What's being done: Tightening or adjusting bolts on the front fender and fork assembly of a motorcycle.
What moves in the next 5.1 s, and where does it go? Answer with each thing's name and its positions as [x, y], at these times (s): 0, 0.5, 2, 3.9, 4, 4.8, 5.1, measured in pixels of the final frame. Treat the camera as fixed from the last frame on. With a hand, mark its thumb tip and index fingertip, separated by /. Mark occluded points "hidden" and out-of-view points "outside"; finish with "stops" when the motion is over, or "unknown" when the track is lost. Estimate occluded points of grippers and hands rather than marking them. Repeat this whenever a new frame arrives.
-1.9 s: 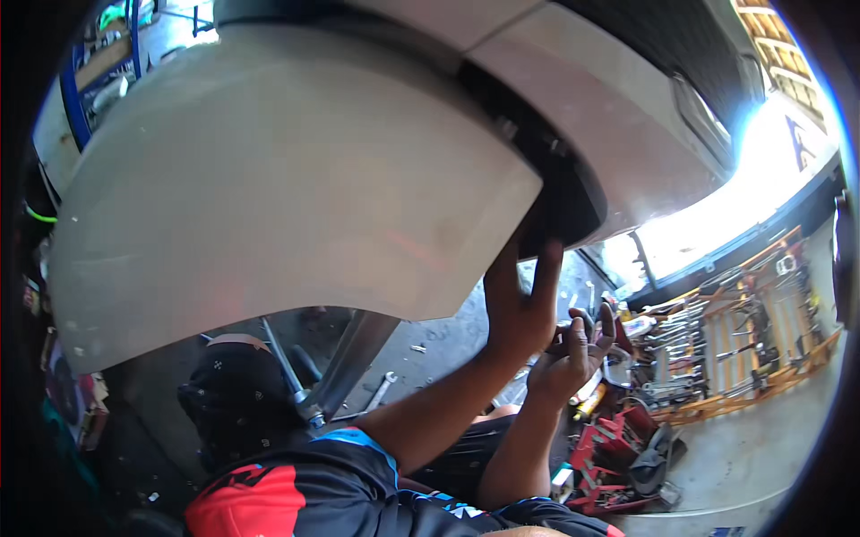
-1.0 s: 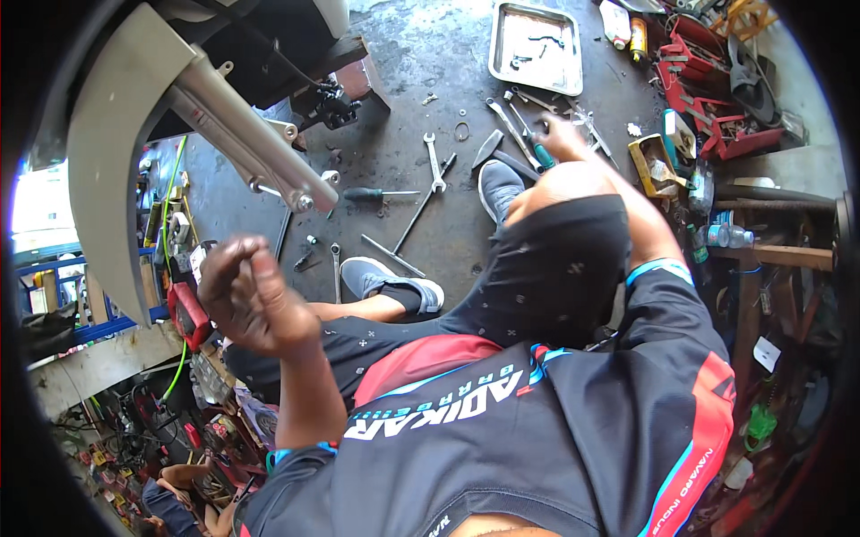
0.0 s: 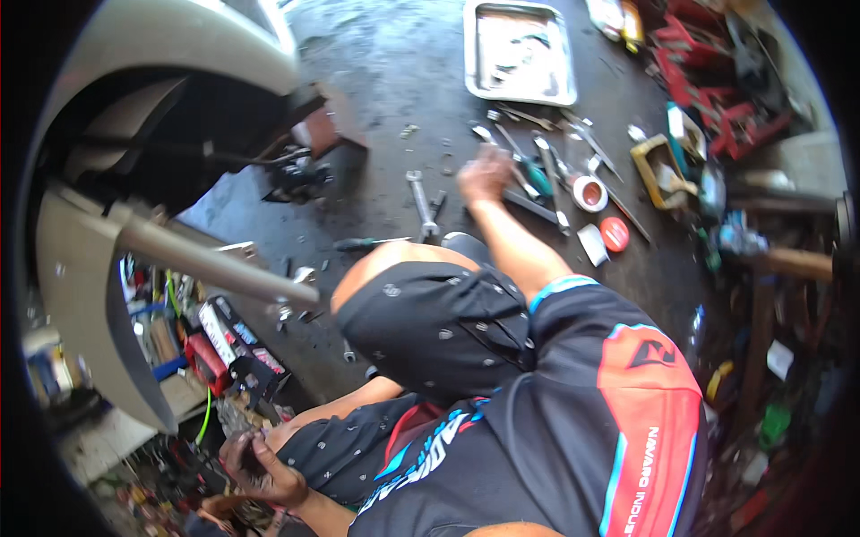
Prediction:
silver open-end wrench: [422, 205] [422, 205] [126, 84] [60, 215] [59, 223] [103, 112] [83, 157]
left hand: [253, 443]/[242, 436] [269, 299]/[223, 274] [270, 226]/[260, 214] stops
right hand: [477, 163]/[487, 151] [468, 170]/[474, 147] [183, 68]/[181, 28] [80, 177]/[89, 116] [74, 184]/[86, 120] [158, 77]/[161, 48] [130, 118]/[137, 82]

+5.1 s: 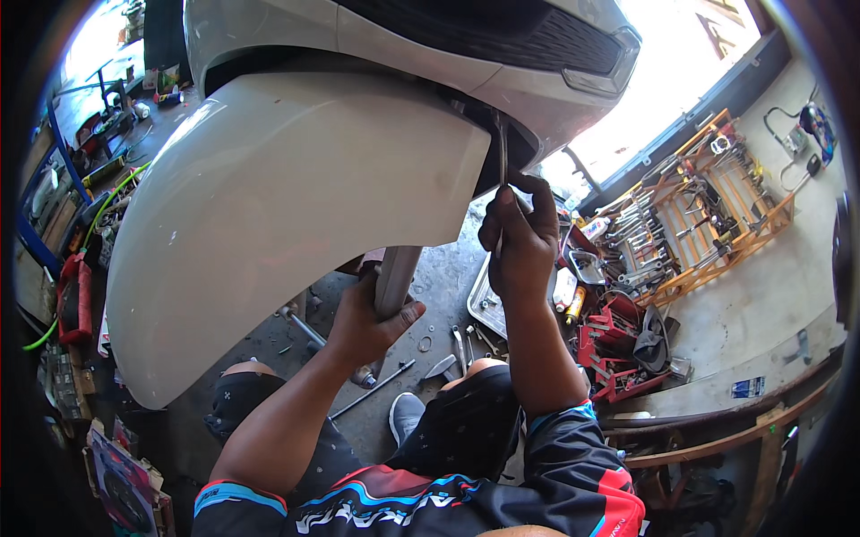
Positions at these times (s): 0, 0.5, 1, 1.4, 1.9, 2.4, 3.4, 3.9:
silver open-end wrench: [504, 175] [509, 192] [509, 159] [491, 198] [507, 156] [504, 167] [501, 288] hidden
left hand: [419, 307]/[398, 295] [423, 305]/[401, 294] [424, 307]/[399, 293] [421, 307]/[398, 291] [423, 306]/[398, 292] [423, 306]/[396, 292] [495, 277]/[473, 220] [532, 181]/[500, 140]
right hand: [503, 195]/[503, 175] [507, 221]/[508, 197] [507, 179]/[512, 162] [499, 220]/[498, 190] [509, 182]/[511, 162] [504, 196]/[506, 173] [519, 262]/[519, 242] [420, 172]/[423, 147]

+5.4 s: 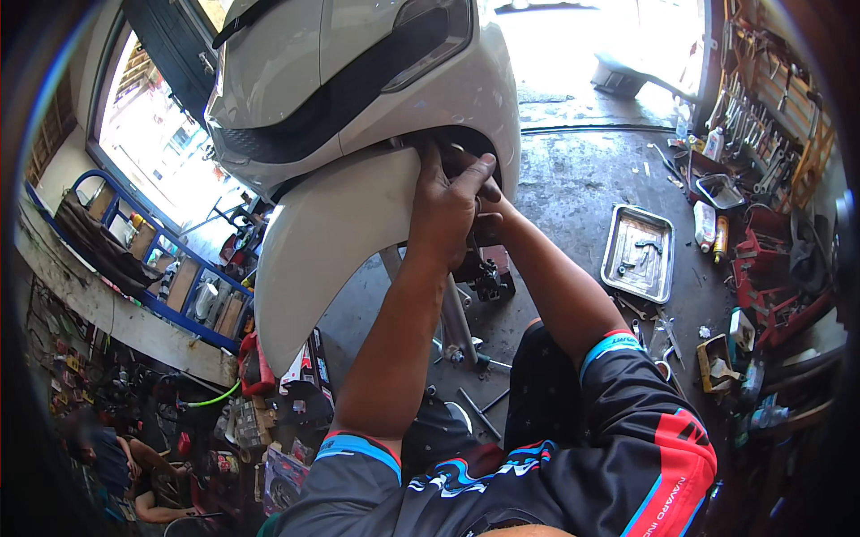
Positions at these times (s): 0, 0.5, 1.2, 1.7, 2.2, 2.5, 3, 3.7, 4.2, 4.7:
silver open-end wrench: hidden hidden hidden hidden [532, 215] [507, 148] [489, 131] [440, 178] [488, 152] [476, 140]
left hand: [486, 157]/[469, 147] [469, 152]/[451, 141] [486, 155]/[459, 143] [508, 226]/[474, 181] [456, 279]/[417, 263] [478, 277]/[456, 268] stops
right hand: [440, 170]/[430, 166] [431, 171]/[421, 158] [449, 168]/[431, 153] [498, 218]/[488, 187] [537, 230]/[534, 204] [508, 163]/[518, 147] [496, 153]/[505, 138] [441, 184]/[446, 157] [493, 171]/[495, 154] [483, 158]/[486, 140]

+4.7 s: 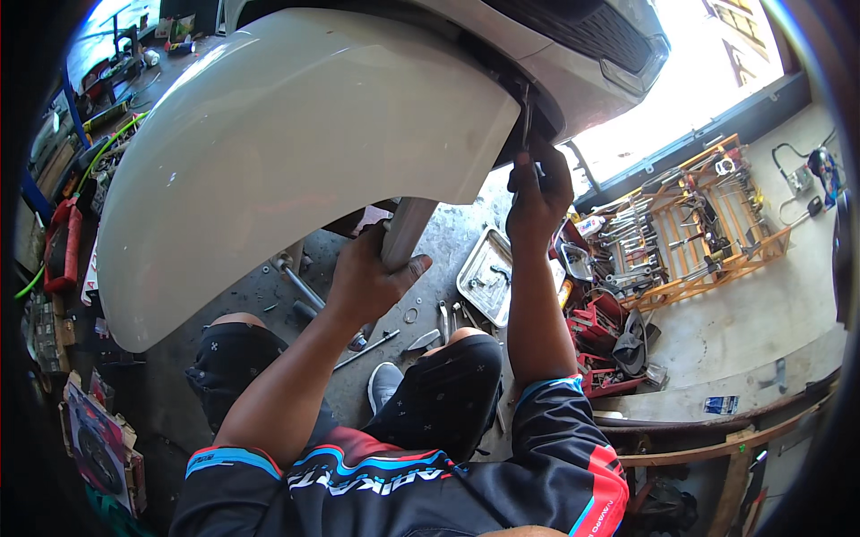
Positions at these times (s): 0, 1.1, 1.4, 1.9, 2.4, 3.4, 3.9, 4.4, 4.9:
silver open-end wrench: [525, 134] [534, 131] [513, 163] [527, 144] [521, 158] [517, 158] [532, 140] [529, 136] [510, 162]
right hand: [522, 156]/[529, 140] [530, 154]/[538, 140] [525, 180]/[523, 143] [522, 163]/[530, 147] [533, 175]/[531, 136] [523, 181]/[526, 144] [526, 163]/[535, 144] [526, 153]/[536, 145] [515, 168]/[519, 147]

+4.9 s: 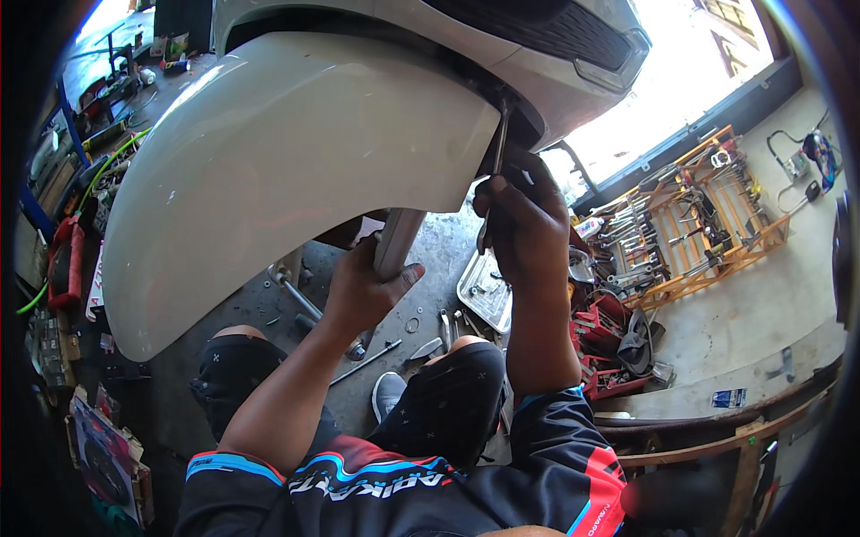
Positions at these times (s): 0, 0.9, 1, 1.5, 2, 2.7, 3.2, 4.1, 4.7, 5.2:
silver open-end wrench: [496, 168] [503, 191] [511, 186] [518, 138] [499, 163] [523, 136] [494, 166] [497, 162] [528, 153] [520, 153]
right hand: [502, 174]/[505, 153] [503, 203]/[506, 171] [505, 203]/[516, 177] [518, 156]/[520, 141] [510, 173]/[502, 145] [520, 155]/[529, 136] [494, 187]/[495, 151] [501, 178]/[499, 155] [521, 168]/[528, 150] [512, 173]/[517, 158]

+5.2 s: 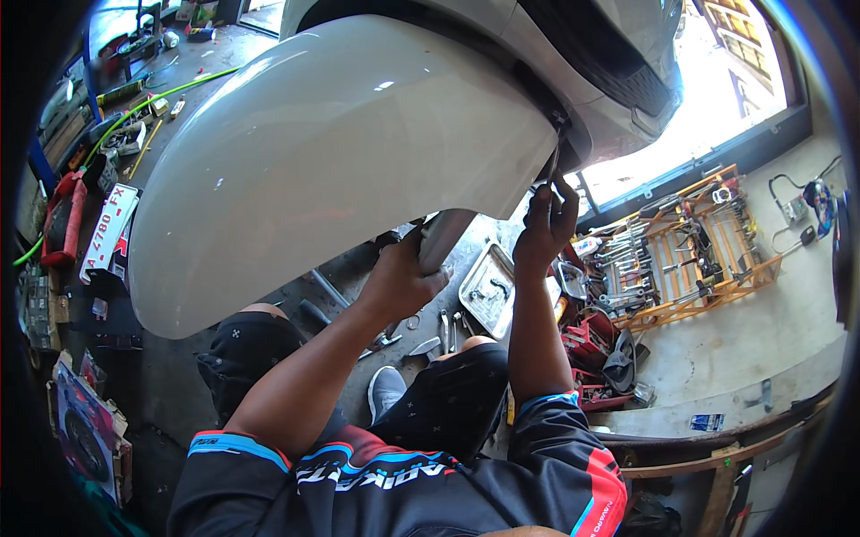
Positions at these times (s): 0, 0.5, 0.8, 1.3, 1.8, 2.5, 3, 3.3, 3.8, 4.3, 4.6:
silver open-end wrench: [552, 172] [556, 166] [537, 191] [553, 163] [556, 164] [554, 163] [533, 196] [549, 179] [547, 170] [549, 160] [558, 171]
right hand: [543, 189]/[549, 176] [556, 185]/[558, 170] [535, 207]/[533, 184] [547, 184]/[555, 169] [551, 174]/[558, 182] [549, 176]/[551, 184] [541, 213]/[537, 197] [544, 197]/[550, 191] [538, 190]/[543, 188] [541, 178]/[544, 174] [553, 187]/[554, 178]

